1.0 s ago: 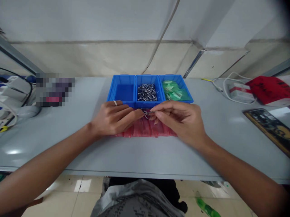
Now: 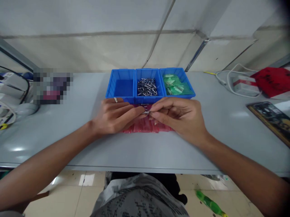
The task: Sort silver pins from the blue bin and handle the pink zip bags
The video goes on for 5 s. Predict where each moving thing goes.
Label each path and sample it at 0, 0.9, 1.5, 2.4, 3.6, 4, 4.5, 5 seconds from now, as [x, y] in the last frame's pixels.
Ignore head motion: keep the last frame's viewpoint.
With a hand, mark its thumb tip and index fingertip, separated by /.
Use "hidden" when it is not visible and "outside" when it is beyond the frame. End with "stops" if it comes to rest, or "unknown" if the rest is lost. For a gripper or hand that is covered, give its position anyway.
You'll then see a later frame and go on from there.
silver pin: hidden hidden hidden hidden [157, 106] [150, 105] [156, 109] hidden
left hand: [142, 114]/[143, 111] [138, 110]/[140, 108] [139, 113]/[131, 116] [140, 112]/[126, 120] [138, 112]/[134, 115] [139, 112]/[134, 115] [139, 112]/[133, 116] [140, 112]/[136, 114]
right hand: [152, 114]/[152, 112] [153, 110]/[153, 115] [153, 108]/[153, 117] [150, 116]/[140, 116] [155, 114]/[150, 102] [154, 106]/[150, 106] [160, 106]/[154, 91] [149, 115]/[147, 110]

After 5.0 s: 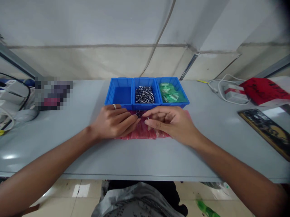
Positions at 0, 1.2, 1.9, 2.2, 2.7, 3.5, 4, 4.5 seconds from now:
silver pin: hidden hidden hidden hidden [146, 113] [145, 116] [150, 114] [155, 111]
right hand: [145, 122]/[144, 117] [147, 125]/[137, 124] [151, 118]/[139, 115] [153, 116]/[141, 113] [152, 114]/[146, 111] [152, 118]/[143, 113] [152, 119]/[142, 109] [153, 114]/[149, 107]

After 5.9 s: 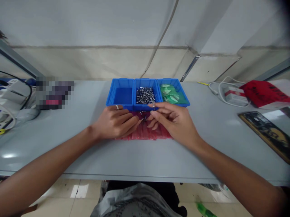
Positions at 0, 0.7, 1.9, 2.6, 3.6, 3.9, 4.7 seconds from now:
left hand: [139, 120]/[134, 122] [139, 120]/[134, 122] [137, 117]/[136, 118] [140, 120]/[138, 118] [137, 118]/[135, 118] [136, 118]/[123, 125] [138, 116]/[125, 124]
right hand: [151, 112]/[148, 107] [148, 125]/[140, 125] [148, 125]/[141, 127] [149, 121]/[146, 120] [152, 116]/[153, 113] [163, 103]/[161, 92] [148, 123]/[144, 126]

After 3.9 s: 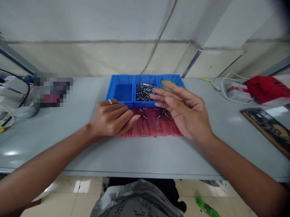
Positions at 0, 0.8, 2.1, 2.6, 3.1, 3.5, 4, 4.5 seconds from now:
left hand: [137, 115]/[124, 122] [138, 113]/[126, 121] [139, 115]/[124, 123] [139, 115]/[125, 123] [139, 115]/[139, 113] [141, 117]/[143, 111] [139, 116]/[138, 115] [139, 117]/[137, 115]
right hand: [165, 100]/[162, 87] [148, 121]/[145, 123] [155, 112]/[147, 104] [148, 124]/[139, 126] [150, 118]/[145, 118] [147, 119]/[147, 113] [151, 114]/[152, 114] [151, 115]/[152, 114]

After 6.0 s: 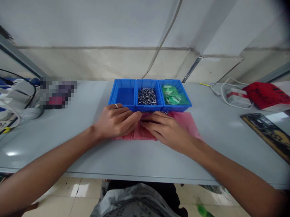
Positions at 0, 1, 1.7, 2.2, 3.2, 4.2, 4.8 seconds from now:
silver pin: hidden hidden [146, 123] [144, 122] [146, 121] [145, 121] [148, 108]
left hand: [138, 116]/[137, 117] [137, 116]/[138, 117] [144, 122]/[141, 118] [143, 123]/[138, 119] [144, 124]/[139, 120] [142, 123]/[138, 122] [139, 121]/[138, 118]
right hand: [147, 127]/[140, 127] [150, 124]/[144, 126] [151, 126]/[149, 125] [150, 126]/[149, 124] [153, 123]/[151, 120] [152, 123]/[152, 121] [157, 111]/[155, 108]

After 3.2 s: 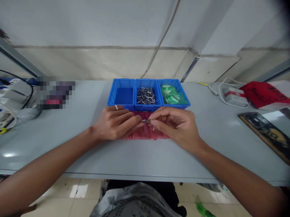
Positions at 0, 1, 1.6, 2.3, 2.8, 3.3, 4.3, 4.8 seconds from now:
silver pin: [145, 121] [144, 121] [147, 108] hidden hidden hidden hidden hidden
left hand: [143, 123]/[138, 120] [142, 123]/[137, 122] [138, 120]/[137, 118] [137, 118]/[136, 119] [136, 114]/[137, 113] [136, 111]/[141, 105] [130, 104]/[138, 100] [130, 104]/[138, 100]
right hand: [152, 122]/[150, 120] [151, 123]/[151, 121] [156, 111]/[154, 107] [153, 119]/[144, 114] [149, 125]/[141, 119] [149, 125]/[141, 119] [144, 114]/[143, 115] [155, 115]/[151, 116]

